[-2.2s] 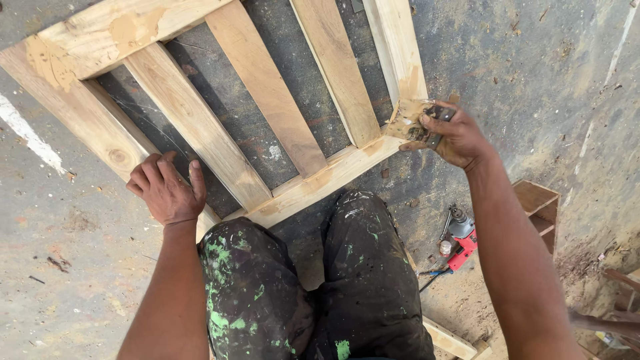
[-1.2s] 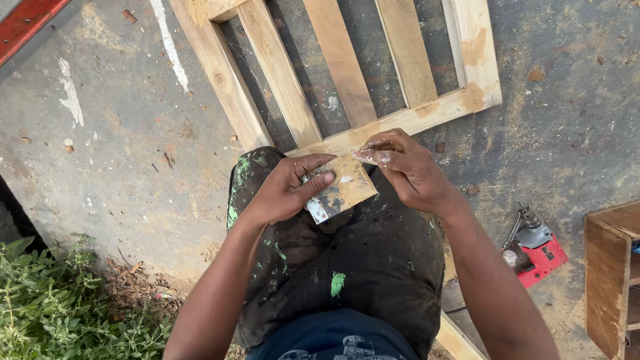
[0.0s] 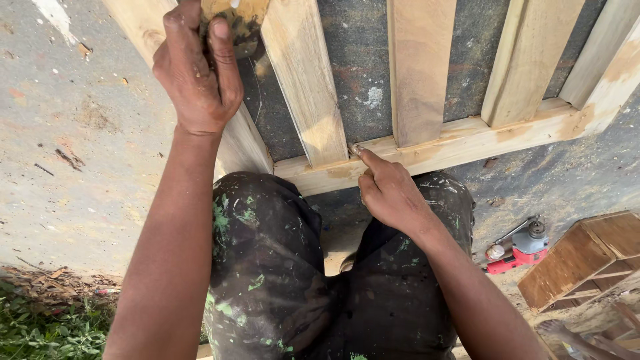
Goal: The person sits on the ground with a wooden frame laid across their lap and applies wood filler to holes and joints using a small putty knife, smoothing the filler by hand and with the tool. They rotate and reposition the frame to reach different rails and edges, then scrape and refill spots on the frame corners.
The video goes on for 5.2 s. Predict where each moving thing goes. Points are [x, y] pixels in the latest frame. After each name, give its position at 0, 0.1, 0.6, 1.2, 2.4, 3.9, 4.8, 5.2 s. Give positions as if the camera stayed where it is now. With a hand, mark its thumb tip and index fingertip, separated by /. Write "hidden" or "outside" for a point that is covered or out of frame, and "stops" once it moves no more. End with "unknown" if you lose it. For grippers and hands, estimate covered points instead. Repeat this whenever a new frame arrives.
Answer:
filler-stained putty knife: [235, 20] [238, 8] [235, 14] [231, 28] outside [474, 304] [423, 237] [415, 253]
left hand: [219, 20]/[208, 1] [222, 22]/[208, 2] [216, 17]/outside [204, 27]/[187, 2] [206, 9]/[201, 1] [405, 333]/[407, 325] [336, 299]/[335, 300] [319, 299]/[317, 297]
right hand: [366, 174]/[362, 148] [366, 179]/[364, 150] [389, 168]/[377, 147] [365, 174]/[362, 143] [382, 204]/[377, 171] [468, 304]/[474, 304] [434, 244]/[435, 237] [415, 257]/[418, 242]

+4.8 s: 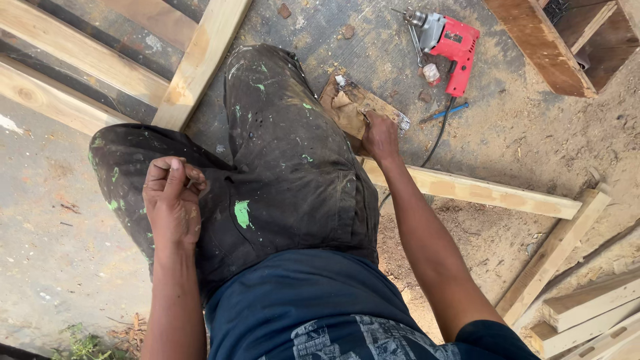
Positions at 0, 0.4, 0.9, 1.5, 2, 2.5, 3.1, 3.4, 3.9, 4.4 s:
filler-stained putty knife: [355, 122] [375, 144] [307, 42] outside outside outside outside outside outside outside
left hand: [176, 161]/[180, 164] [166, 169]/[171, 172] [188, 138]/[184, 138] [115, 89]/[104, 92] [148, 109]/[137, 119] [150, 107]/[140, 117] [147, 108]/[136, 121] [146, 110]/[135, 124] [144, 107]/[133, 120] [142, 108]/[131, 120]
right hand: [369, 119]/[366, 114] [376, 147]/[369, 133] [323, 41]/[304, 20] outside outside outside outside outside outside outside

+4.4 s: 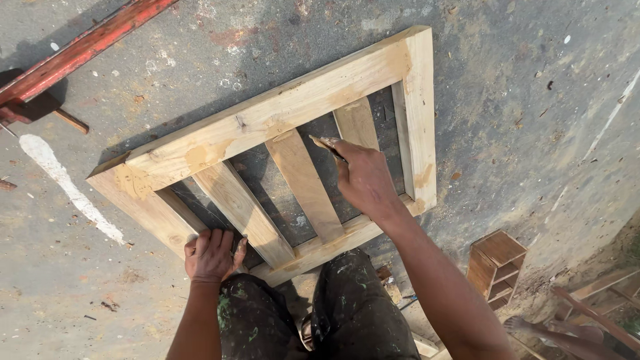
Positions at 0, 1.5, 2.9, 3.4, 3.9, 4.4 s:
slatted wooden frame: [303, 180] [303, 180] [303, 180] [310, 173] [318, 181] [305, 254]
filler-stained putty knife: [327, 148] [340, 341] [202, 316] [196, 307] [181, 319] outside
left hand: [245, 237]/[227, 240] outside/[331, 348] [202, 326]/[205, 320] [197, 322]/[200, 316] [188, 331]/[191, 316] outside
right hand: [342, 161]/[334, 143] [345, 344]/[345, 332] [290, 268]/[295, 255] [251, 229]/[279, 198] [274, 246]/[301, 205] [317, 311]/[338, 253]

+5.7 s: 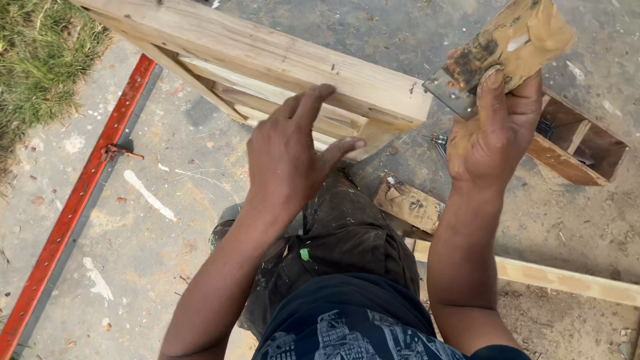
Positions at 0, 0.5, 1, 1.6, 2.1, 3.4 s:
slatted wooden frame: [270, 85] [300, 84] [299, 66] [303, 68] [300, 71] [306, 69]
filler-stained putty knife: [500, 55] [455, 149] [415, 101] [431, 99] [390, 123] [413, 113]
left hand: [367, 136]/[332, 82] [357, 112]/[323, 49] [346, 109]/[311, 53] [348, 117]/[312, 60] [343, 122]/[308, 64] [351, 121]/[312, 64]
right hand: [482, 86]/[499, 55] [462, 159]/[470, 149] [410, 115]/[423, 110] [433, 123]/[430, 108] [401, 140]/[391, 130] [414, 112]/[416, 103]

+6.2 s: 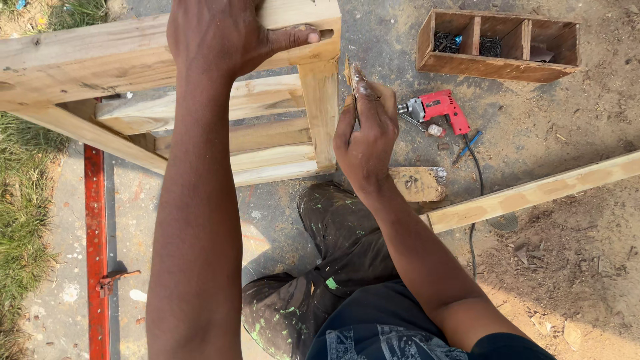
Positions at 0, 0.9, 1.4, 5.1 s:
slatted wooden frame: [215, 110] [220, 106] [234, 103] hidden
filler-stained putty knife: [352, 92] [338, 75] [348, 62] [329, 168]
left hand: [311, 45]/outside [308, 53]/[249, 27] [294, 68]/[236, 36] unknown
right hand: [356, 103]/[361, 75] [329, 109]/[322, 82] [362, 80]/[352, 78] [335, 163]/[338, 169]

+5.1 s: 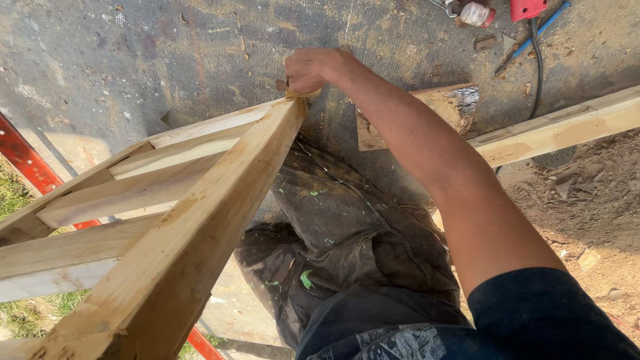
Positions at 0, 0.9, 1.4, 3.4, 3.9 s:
filler-stained putty knife: [300, 92] [316, 114] [316, 112] [520, 158] [626, 266]
right hand: [307, 85]/[314, 90] [319, 117]/[318, 105] [317, 105]/[322, 117] [539, 175]/[563, 116] [627, 272]/outside

